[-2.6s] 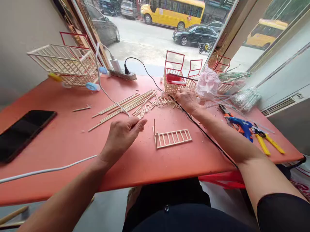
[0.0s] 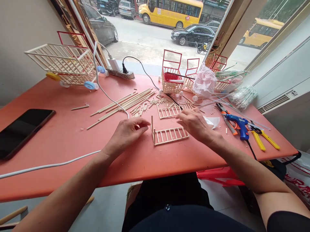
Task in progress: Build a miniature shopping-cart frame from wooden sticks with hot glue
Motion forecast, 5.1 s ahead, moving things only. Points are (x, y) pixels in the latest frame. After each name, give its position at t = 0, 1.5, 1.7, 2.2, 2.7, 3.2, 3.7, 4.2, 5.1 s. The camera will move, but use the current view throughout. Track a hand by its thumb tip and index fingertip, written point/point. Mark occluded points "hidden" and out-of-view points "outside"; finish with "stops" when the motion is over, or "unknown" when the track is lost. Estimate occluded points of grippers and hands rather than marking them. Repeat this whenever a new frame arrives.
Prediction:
wooden ladder frame with two upright posts: (170, 135) (169, 132) (170, 133) (171, 133) (170, 128) (170, 127) stops
left hand: (149, 127)/(151, 126) (157, 137)/(158, 140) (157, 137)/(159, 140) (157, 138)/(158, 142) (159, 138)/(161, 142) (162, 137)/(162, 141) (163, 136)/(163, 141) stops
right hand: (178, 121)/(178, 121) (182, 128)/(180, 132) (182, 128)/(180, 132) (181, 130)/(178, 133) (175, 126)/(173, 129) (182, 131)/(178, 128) (175, 138)/(178, 141) (177, 137)/(181, 143) (177, 136)/(182, 143)

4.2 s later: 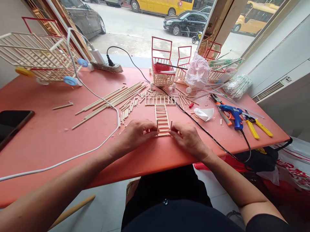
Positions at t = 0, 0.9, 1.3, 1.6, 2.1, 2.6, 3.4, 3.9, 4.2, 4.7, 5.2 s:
right hand: (170, 131)/(174, 136) (171, 130)/(175, 136) (171, 130)/(176, 136) (171, 131)/(176, 136) (171, 130)/(175, 136) (171, 131)/(174, 135) (171, 130)/(175, 136) (171, 130)/(175, 136) (170, 131)/(174, 136) (185, 130)/(183, 128) (243, 118)/(242, 119)

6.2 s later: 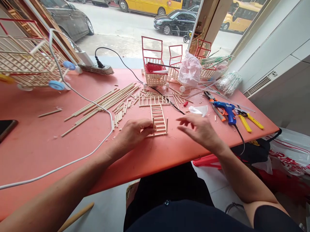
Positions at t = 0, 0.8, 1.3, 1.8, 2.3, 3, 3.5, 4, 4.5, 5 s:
blue hot glue gun: (227, 109) (227, 109) (227, 109) (227, 109) (225, 109) (241, 105) (189, 134) (186, 134) (179, 133) (177, 134)
right hand: (179, 125)/(178, 121) (165, 129)/(172, 134) (165, 128)/(172, 134) (165, 129)/(172, 134) (224, 110)/(224, 110) (233, 113)/(230, 113) (190, 144)/(189, 137) (186, 144)/(184, 135) (182, 142)/(183, 126) (180, 140)/(177, 129)

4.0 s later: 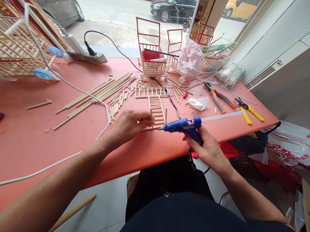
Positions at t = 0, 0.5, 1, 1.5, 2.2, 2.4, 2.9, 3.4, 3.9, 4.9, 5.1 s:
blue hot glue gun: (186, 126) (179, 125) (177, 126) (176, 126) (177, 125) (177, 124) (177, 125) (177, 125) (180, 125) (186, 125) (186, 128)
left hand: (152, 122)/(150, 126) (153, 122)/(150, 126) (153, 122)/(151, 126) (153, 123)/(151, 127) (152, 122)/(150, 126) (152, 122)/(150, 126) (152, 123)/(151, 126) (152, 123)/(151, 126) (152, 122)/(151, 126) (150, 115)/(148, 109) (159, 100)/(159, 95)
right hand: (186, 137)/(184, 127) (182, 135)/(183, 118) (180, 132)/(177, 121) (180, 133)/(178, 121) (180, 132)/(179, 119) (180, 132)/(178, 119) (180, 133)/(178, 118) (181, 133)/(178, 121) (183, 133)/(181, 133) (188, 133)/(184, 137) (187, 136)/(184, 138)

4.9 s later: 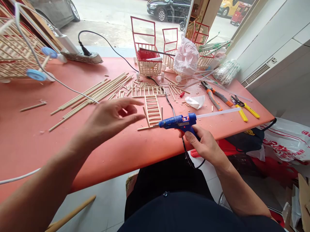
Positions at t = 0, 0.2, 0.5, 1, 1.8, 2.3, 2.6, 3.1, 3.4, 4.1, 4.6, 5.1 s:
blue hot glue gun: (182, 123) (181, 125) (195, 146) (189, 141) (179, 123) (173, 121) (173, 120) (173, 120) (173, 120) (174, 121) stops
left hand: (145, 114)/(144, 108) (152, 98)/(153, 93) (220, 124)/(218, 125) (215, 129)/(215, 138) (162, 88)/(164, 83) (150, 118)/(146, 119) (150, 119)/(146, 125) stops
right hand: (184, 131)/(181, 135) (183, 134)/(180, 136) (180, 140)/(184, 147) (185, 144)/(184, 145) (181, 133)/(178, 131) (177, 129)/(175, 131) (176, 129)/(174, 131) (177, 130)/(176, 133) stops

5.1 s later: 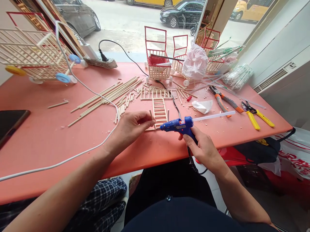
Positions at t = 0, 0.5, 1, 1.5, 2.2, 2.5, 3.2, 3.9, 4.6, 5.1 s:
blue hot glue gun: (181, 126) (187, 125) (242, 110) (238, 105) (234, 102) stops
left hand: (156, 122)/(153, 127) (151, 117)/(149, 122) (141, 109)/(144, 113) (141, 115)/(140, 114) (142, 114)/(143, 113) (142, 114)/(143, 113) (130, 173)/(133, 180) (145, 118)/(142, 117) (154, 119)/(152, 125) (153, 120)/(154, 126)
right hand: (184, 135)/(181, 137) (190, 132)/(186, 135) (249, 112)/(235, 117) unknown

